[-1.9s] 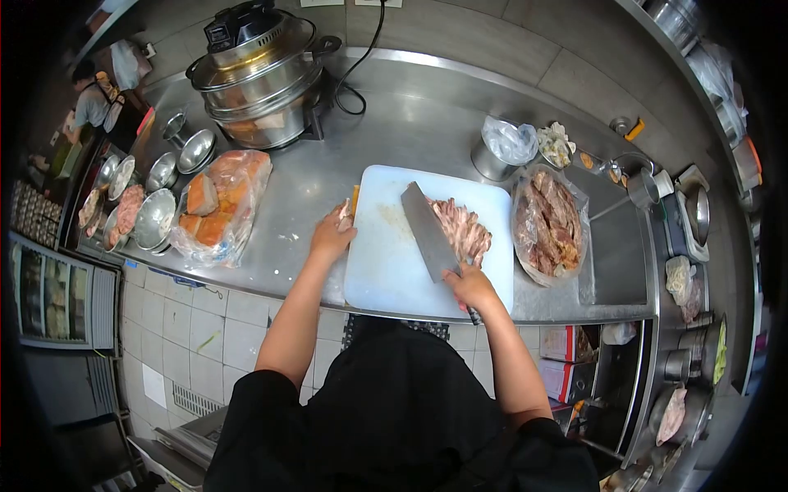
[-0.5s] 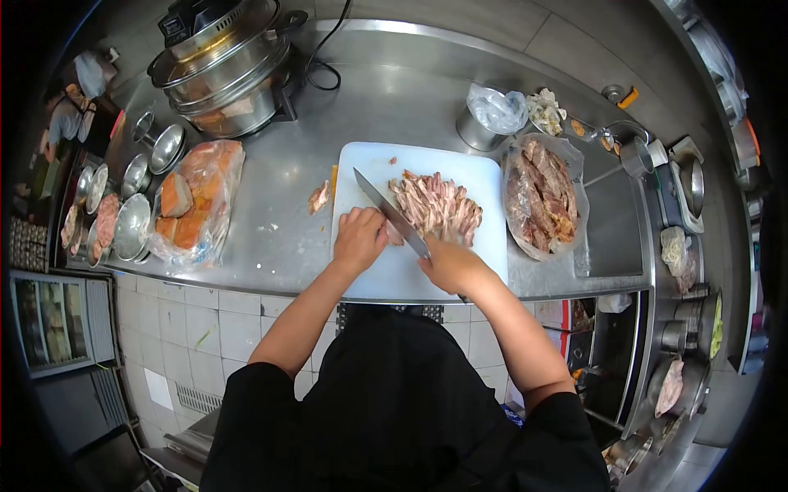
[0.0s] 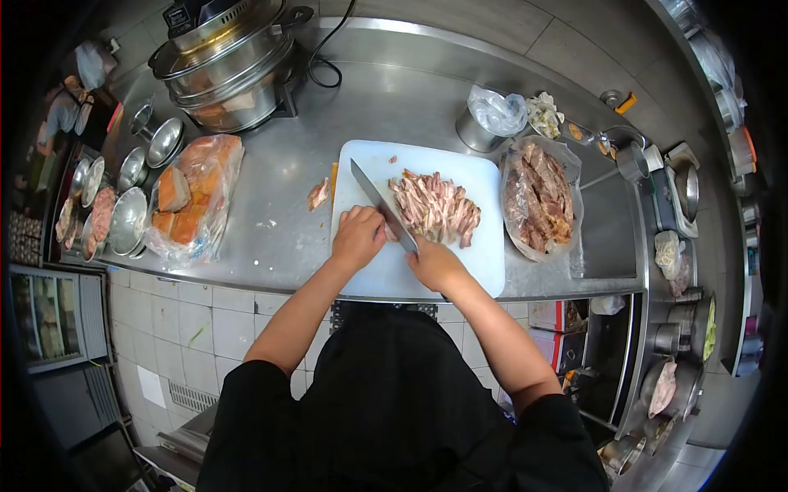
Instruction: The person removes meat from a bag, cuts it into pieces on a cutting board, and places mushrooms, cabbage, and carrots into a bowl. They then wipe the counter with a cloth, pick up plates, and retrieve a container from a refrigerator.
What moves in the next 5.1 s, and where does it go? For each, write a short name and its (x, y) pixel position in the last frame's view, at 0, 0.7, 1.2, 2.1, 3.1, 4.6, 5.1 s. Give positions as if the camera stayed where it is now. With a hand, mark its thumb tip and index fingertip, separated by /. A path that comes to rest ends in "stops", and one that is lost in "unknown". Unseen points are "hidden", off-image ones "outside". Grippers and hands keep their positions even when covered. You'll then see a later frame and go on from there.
steel cleaver: (385, 209) (383, 214) (393, 211) (407, 215) (371, 204) (504, 237) (447, 197)
small piece of meat: (318, 194) (318, 194) (320, 192) (377, 227) (378, 230) hidden hidden
left hand: (381, 229)/(381, 224) (376, 236)/(375, 230) (323, 198)/(319, 190) (363, 221)/(365, 213) (370, 227)/(370, 224) (413, 179)/(399, 157) (442, 187)/(429, 166)
right hand: (411, 252)/(417, 242) (407, 257)/(415, 250) (413, 262)/(417, 250) (422, 262)/(427, 256) (403, 244)/(411, 238) (497, 279)/(505, 278) (453, 256)/(459, 245)

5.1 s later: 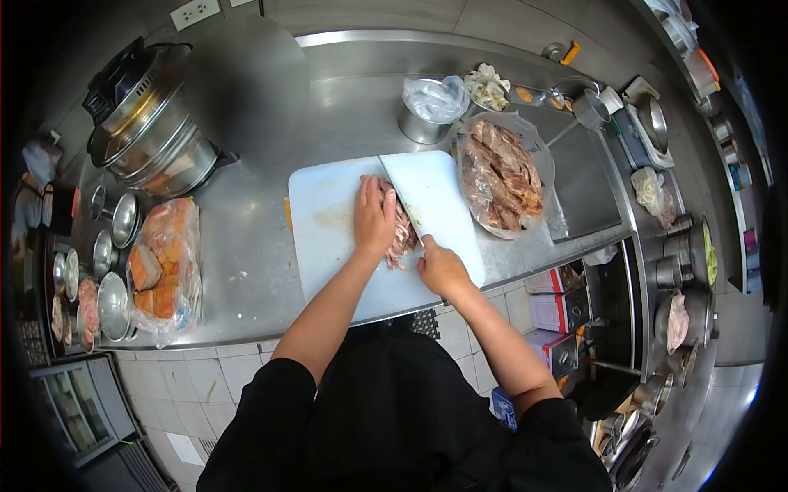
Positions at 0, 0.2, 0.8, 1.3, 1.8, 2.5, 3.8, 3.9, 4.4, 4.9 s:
steel cleaver: (403, 204) (380, 218) (366, 216) (420, 180) (364, 224) (417, 201) hidden hidden hidden hidden
pile of sliced meat strips: (396, 228) (383, 240) (365, 250) (361, 241) (361, 246) (358, 250) hidden hidden hidden hidden
left hand: (394, 195)/(377, 177) (369, 211)/(345, 198) (398, 285)/(396, 237) (401, 268)/(394, 226) (395, 279)/(378, 237) (288, 291)/(266, 276) (274, 481)/(277, 477) outside/(253, 491) outside outside
right hand: (424, 262)/(427, 249) (421, 259)/(417, 243) (418, 240)/(405, 226) (456, 210)/(444, 193) (418, 245)/(408, 232) (459, 235)/(450, 213) (254, 398)/(255, 392) (255, 368)/(256, 363) (179, 393)/(182, 390) (149, 454)/(151, 451)

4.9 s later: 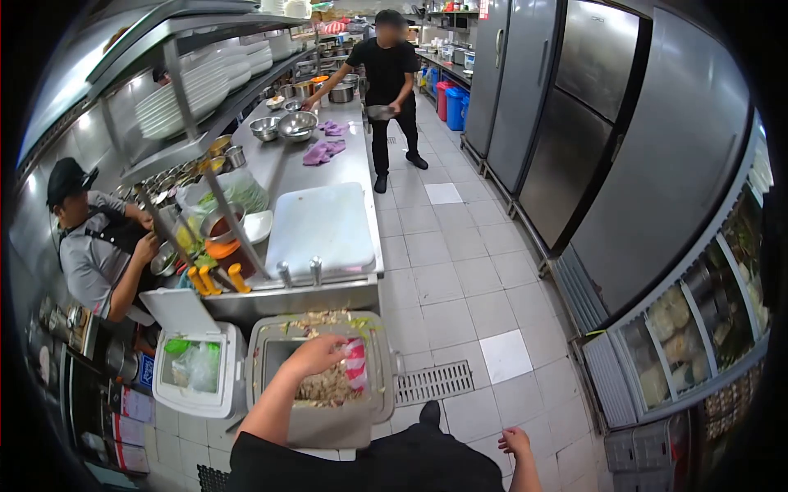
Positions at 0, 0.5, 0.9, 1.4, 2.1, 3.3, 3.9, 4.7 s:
left hand: (350, 354)/(346, 342) (457, 274)/(450, 271) (449, 258)/(439, 258) (374, 168)/(362, 167) (321, 154)/(316, 155) (423, 153)/(423, 158) (430, 144)/(432, 149) (365, 74)/(364, 76)
right hand: (503, 434)/(502, 434) (521, 393)/(521, 397) (527, 296)/(526, 300) (505, 224)/(505, 228) (485, 190)/(485, 194) (469, 149)/(471, 151) (436, 113)/(437, 115) (396, 111)/(398, 113)

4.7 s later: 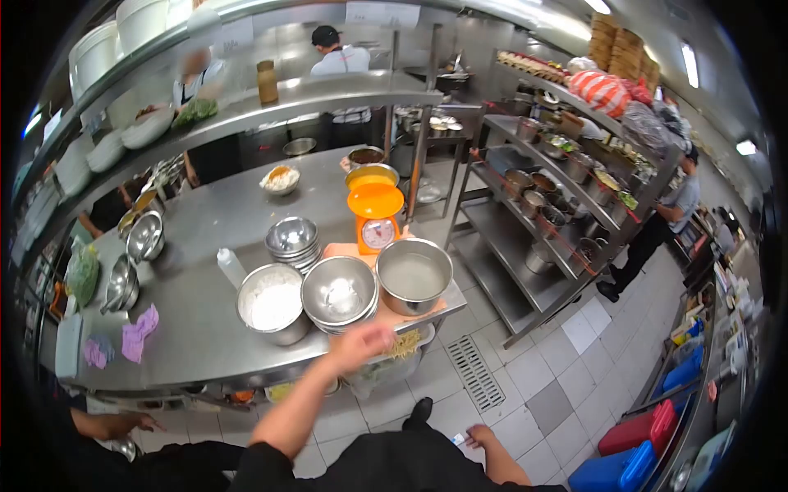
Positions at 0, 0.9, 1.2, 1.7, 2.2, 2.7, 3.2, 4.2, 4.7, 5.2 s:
small steel bowl: (292, 235) (289, 235) (288, 227) (296, 206) (453, 219) (586, 319) (612, 332) (639, 268) (611, 295) (580, 306)
handful of dark mushrooms: hidden hidden hidden hidden hidden hidden hidden hidden (610, 301) (580, 312)
left hand: (383, 336)/(385, 334) (274, 229)/(270, 223) (269, 217)/(265, 210) (282, 200)/(282, 193) (427, 204)/(417, 209) (620, 267)/(614, 266) (660, 191)/(657, 189) (675, 214)/(670, 216) (624, 264)/(620, 274) (587, 261)/(586, 274)
right hand: (465, 430)/(462, 435) (485, 420)/(484, 421) (478, 402)/(477, 404) (490, 425)/(487, 426) (524, 369)/(521, 369) (597, 332)/(596, 333) (620, 343)/(619, 346) (647, 276)/(646, 281) (620, 294)/(623, 298) (593, 304)/(595, 308)

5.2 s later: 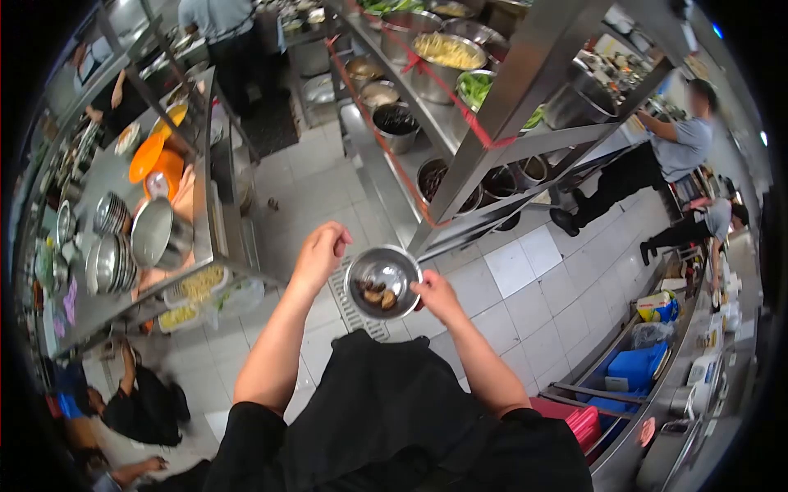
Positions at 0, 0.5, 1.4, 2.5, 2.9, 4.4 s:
small steel bowl: (383, 283) (422, 299) (188, 363) (73, 326) (51, 325) (42, 300)
handful of dark mushrooms: (378, 294) (409, 309) (222, 360) (97, 332) (67, 325) (55, 301)
left hand: (343, 224)/(349, 246) (627, 133)/(618, 128) (203, 369)/(208, 375) (93, 346)/(95, 349) (66, 339)/(68, 338) (52, 314)/(53, 313)
right hand: (412, 284)/(419, 289) (435, 301)/(440, 305) (232, 328)/(240, 324) (83, 299)/(86, 301) (71, 307)/(74, 309) unknown

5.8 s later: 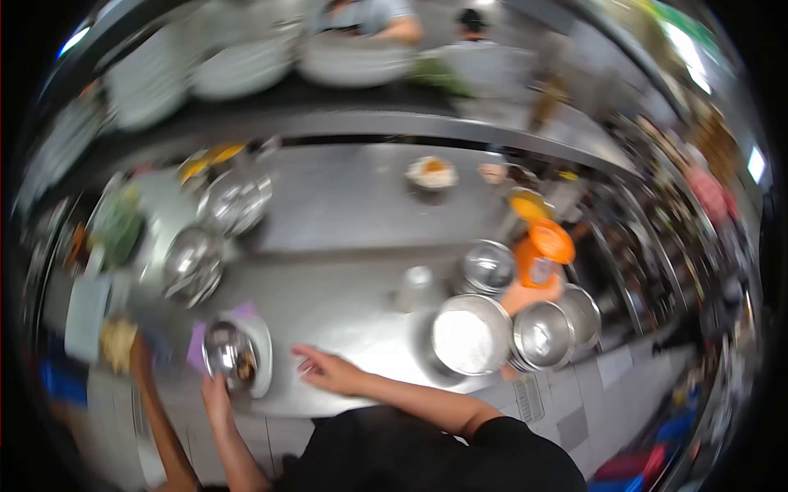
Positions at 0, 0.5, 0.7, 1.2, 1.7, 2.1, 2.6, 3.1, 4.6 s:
small steel bowl: (229, 352) (120, 270) (135, 270) (151, 275) (181, 298) (181, 298) hidden hidden hidden
handful of dark mushrooms: (244, 365) (132, 279) (144, 281) hidden hidden hidden hidden hidden hidden
white serving dish: (256, 354) (139, 268) (152, 270) hidden hidden hidden hidden hidden hidden
medium steel mixing bowl: (543, 333) (543, 333) (543, 333) (543, 333) (537, 332) (555, 323) (614, 373) (607, 409) (693, 323)
left hand: (219, 372)/(220, 371) (121, 290)/(125, 290) (131, 289)/(138, 290) (131, 291)/(137, 302) (374, 369)/(375, 365) (494, 394)/(495, 392) (585, 391)/(585, 391) (667, 331)/(665, 333) (698, 287)/(696, 286)
right hand: (308, 378)/(296, 348) (349, 375)/(346, 364) (367, 378)/(366, 369) (423, 380)/(422, 375) (571, 328)/(577, 323) (586, 307)/(596, 305) (631, 382)/(637, 378) (617, 422)/(619, 423) (703, 332)/(704, 334)

